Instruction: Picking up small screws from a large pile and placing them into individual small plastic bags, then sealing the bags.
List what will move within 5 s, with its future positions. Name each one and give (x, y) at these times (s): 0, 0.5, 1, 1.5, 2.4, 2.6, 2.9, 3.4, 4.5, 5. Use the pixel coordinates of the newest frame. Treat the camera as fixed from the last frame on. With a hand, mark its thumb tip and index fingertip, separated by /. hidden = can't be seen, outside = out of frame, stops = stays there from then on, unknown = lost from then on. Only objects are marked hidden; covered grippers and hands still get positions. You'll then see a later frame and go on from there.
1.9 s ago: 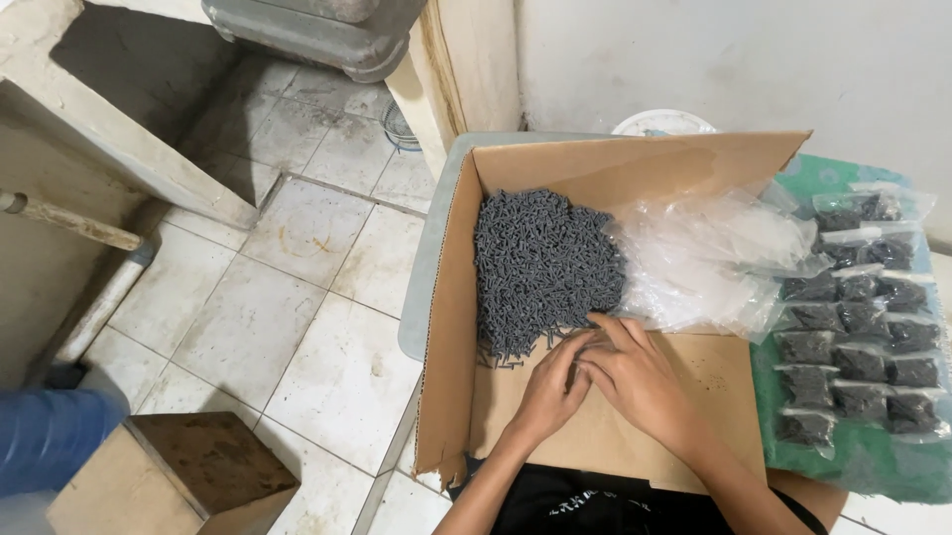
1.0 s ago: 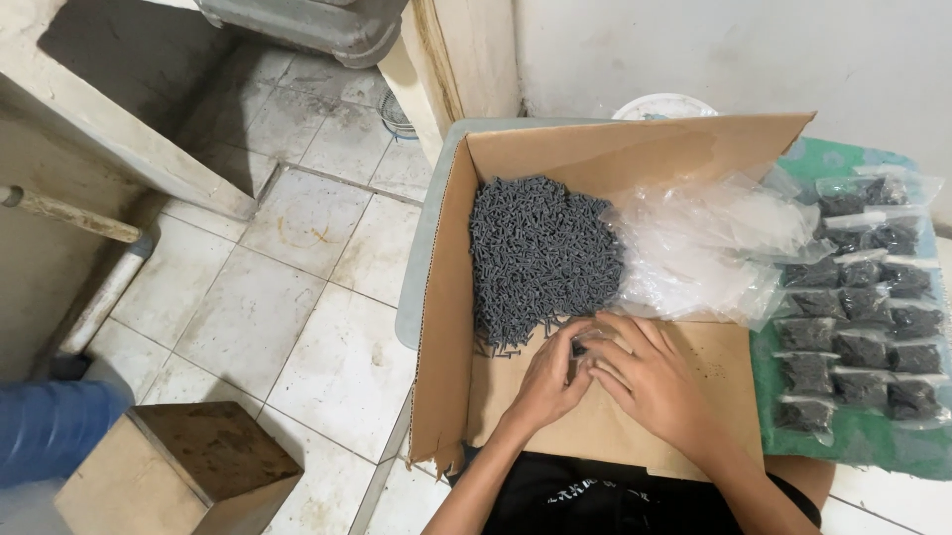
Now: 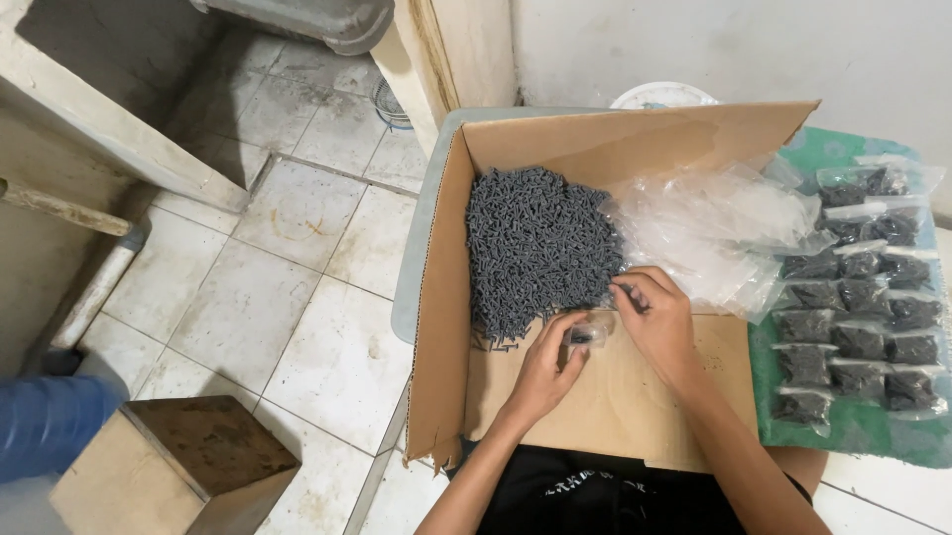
pinch of small dark screws: (632, 296) (599, 336) hidden hidden hidden hidden hidden hidden hidden hidden
pinch of small dark screws: hidden hidden hidden hidden (632, 277) (630, 277) (627, 283) (631, 282) (626, 347) hidden
right hand: (613, 285)/(612, 281) (602, 335)/(599, 331) (588, 342)/(582, 339) (587, 345)/(576, 342) (617, 274)/(615, 263) (616, 272)/(612, 263) (610, 275)/(605, 273) (613, 273)/(607, 267) (603, 341)/(594, 332) (590, 340)/(577, 337)

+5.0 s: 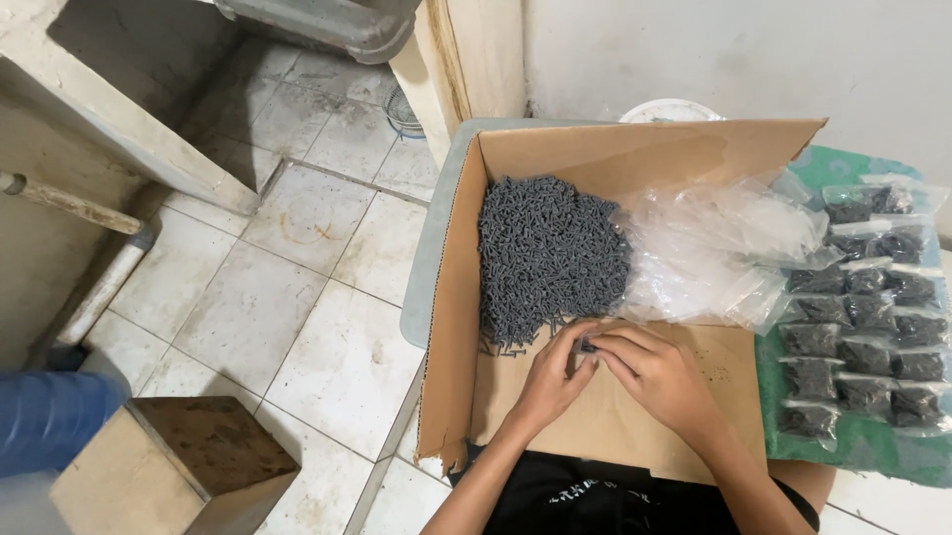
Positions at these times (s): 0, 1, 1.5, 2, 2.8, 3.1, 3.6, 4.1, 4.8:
pinch of small dark screws: hidden (632, 303) (651, 318) hidden hidden hidden hidden hidden hidden
right hand: (601, 346)/(587, 343) (615, 298)/(615, 292) (620, 306)/(615, 300) (603, 347)/(599, 344) (596, 352)/(590, 350) (600, 353)/(593, 351) (610, 353)/(594, 352) (614, 355)/(597, 354) (554, 261)/(561, 256)

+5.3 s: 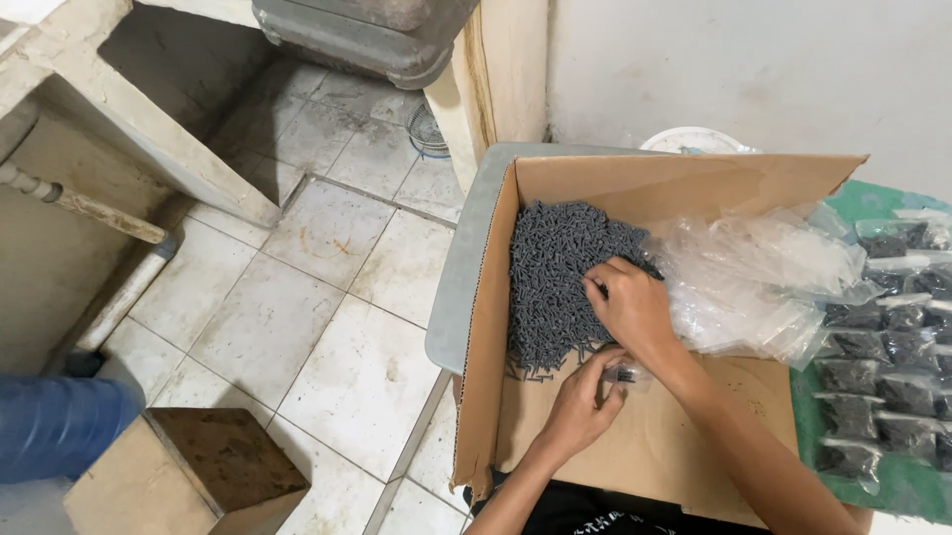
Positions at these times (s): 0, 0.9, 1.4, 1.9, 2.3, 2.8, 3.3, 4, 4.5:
right hand: (587, 282)/(588, 281) (636, 379)/(631, 379) (640, 373)/(640, 376) (622, 405)/(629, 372) (636, 390)/(637, 365) (635, 398)/(631, 383) (629, 405)/(628, 405) (658, 291)/(650, 275) (655, 298)/(648, 285)

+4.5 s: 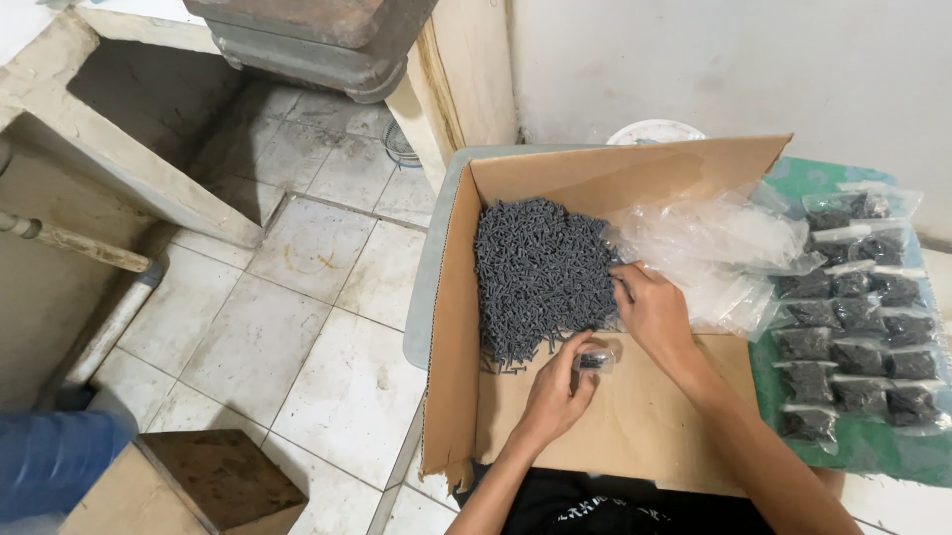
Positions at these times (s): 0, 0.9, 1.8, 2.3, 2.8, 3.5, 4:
small clear plastic bag of screws: (595, 358) (591, 360) (600, 354) (628, 354) (636, 359) (643, 355) (634, 358)
left hand: (592, 370)/(592, 333) (590, 375)/(591, 329) (598, 367)/(599, 330) (612, 381)/(612, 322) (624, 371)/(628, 368) (557, 351)/(556, 342) (545, 355)/(541, 357)
right hand: (616, 283)/(609, 272) (608, 368)/(604, 368) (609, 377)/(607, 339) (631, 372)/(635, 337) (628, 370)/(633, 335) (638, 369)/(639, 332) (632, 369)/(628, 332)

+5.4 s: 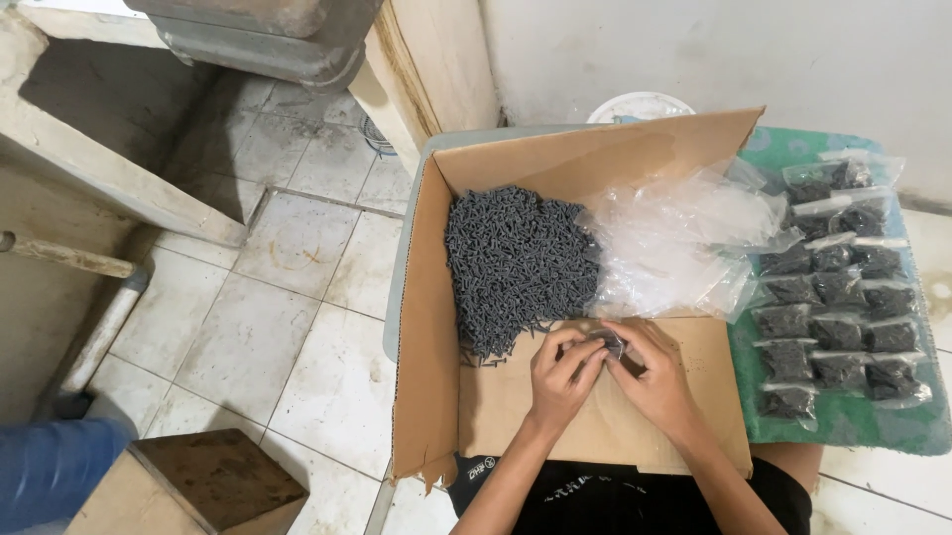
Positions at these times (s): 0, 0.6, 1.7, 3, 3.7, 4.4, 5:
left hand: (605, 347)/(607, 341) (606, 346)/(607, 342) (570, 327)/(574, 320) (584, 343)/(587, 336) (599, 345)/(599, 340) (589, 345)/(594, 332) (539, 329)/(545, 317)

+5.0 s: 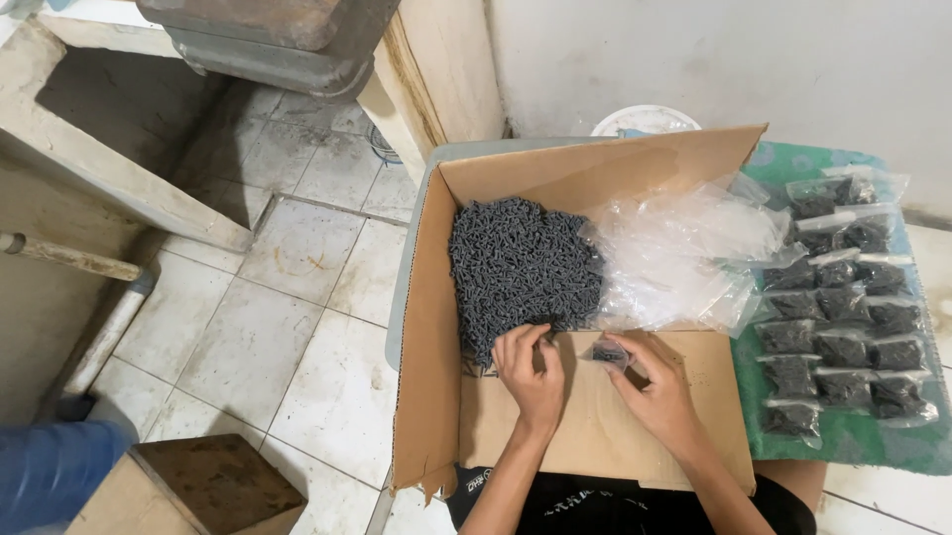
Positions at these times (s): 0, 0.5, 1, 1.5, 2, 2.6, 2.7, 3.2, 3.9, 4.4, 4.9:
left hand: (541, 340)/(547, 328) (554, 316)/(554, 306) (557, 319)/(558, 313) (565, 321)/(561, 318) (562, 323)/(561, 318) (599, 360)/(598, 354) (599, 358)/(598, 354) (607, 361)/(608, 357) (612, 363)/(615, 361) (621, 373)/(615, 369) (610, 376)/(616, 368)

